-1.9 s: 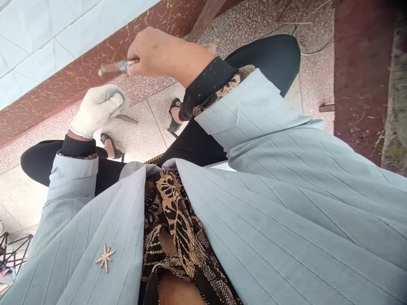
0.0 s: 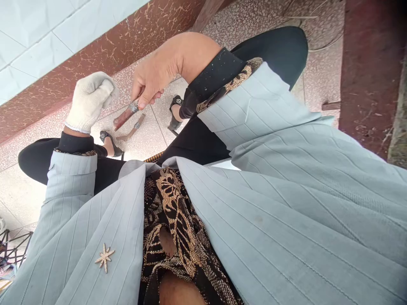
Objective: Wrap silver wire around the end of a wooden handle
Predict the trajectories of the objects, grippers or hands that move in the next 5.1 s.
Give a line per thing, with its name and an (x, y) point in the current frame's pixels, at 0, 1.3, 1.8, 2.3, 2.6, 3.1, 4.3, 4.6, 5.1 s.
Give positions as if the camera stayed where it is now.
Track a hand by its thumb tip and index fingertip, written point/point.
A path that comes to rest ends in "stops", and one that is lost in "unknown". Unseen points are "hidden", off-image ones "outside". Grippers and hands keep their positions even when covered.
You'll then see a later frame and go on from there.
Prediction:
wooden handle with wire wrapping: (133, 108) (121, 31) (114, 77) (139, 98) (106, 39) (137, 102) (109, 73) (119, 16) (127, 106)
coil of silver wire: (111, 88) (128, 98) (115, 98) (125, 101) (120, 91) (117, 94) (125, 98) (126, 99) (105, 90)
bent wooden stick: (134, 130) (139, 126) (140, 126) (141, 125) (142, 127) (153, 114) (148, 111) (147, 111) (151, 106)
left hand: (121, 76)/(115, 93) (137, 94)/(130, 109) (125, 81)/(120, 94) (132, 99)/(125, 111) (130, 85)/(123, 99) (126, 86)/(119, 101) unknown
right hand: (141, 102)/(146, 106) (128, 45)/(138, 48) (120, 85)/(131, 93) (112, 82)/(118, 85) (109, 48)/(118, 62) (144, 106)/(148, 107) (116, 79)/(131, 86) (122, 30)/(133, 44) (129, 112)/(137, 103)

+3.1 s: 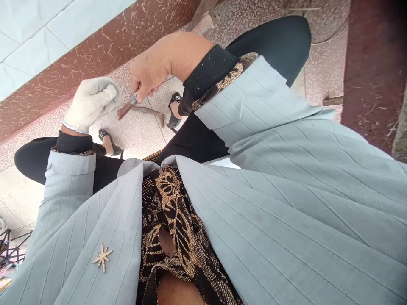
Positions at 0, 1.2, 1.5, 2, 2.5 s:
wooden handle with wire wrapping: (135, 99) (105, 69) (113, 8) (125, 104) (111, 66)
coil of silver wire: (113, 91) (121, 95) (123, 96) (101, 87) hidden
bent wooden stick: (151, 112) (146, 109) (144, 108) (148, 104) hidden
right hand: (141, 103)/(146, 104) (112, 75)/(127, 82) (117, 24)/(129, 38) (127, 109)/(135, 100) (117, 77)/(125, 72)

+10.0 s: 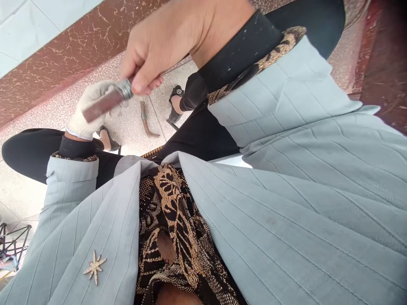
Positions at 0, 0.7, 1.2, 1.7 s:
wooden handle with wire wrapping: (125, 89) (140, 104) (110, 63) (124, 44)
coil of silver wire: (114, 108) (116, 94) (112, 91) (123, 96)
bent wooden stick: (146, 124) (149, 124) (145, 121) (149, 109)
left hand: (125, 86)/(121, 100) (124, 89)/(117, 105) (121, 76)/(113, 96) (130, 87)/(124, 105)
right hand: (131, 96)/(143, 99) (147, 102)/(149, 99) (123, 72)/(135, 78) (139, 61)/(142, 55)

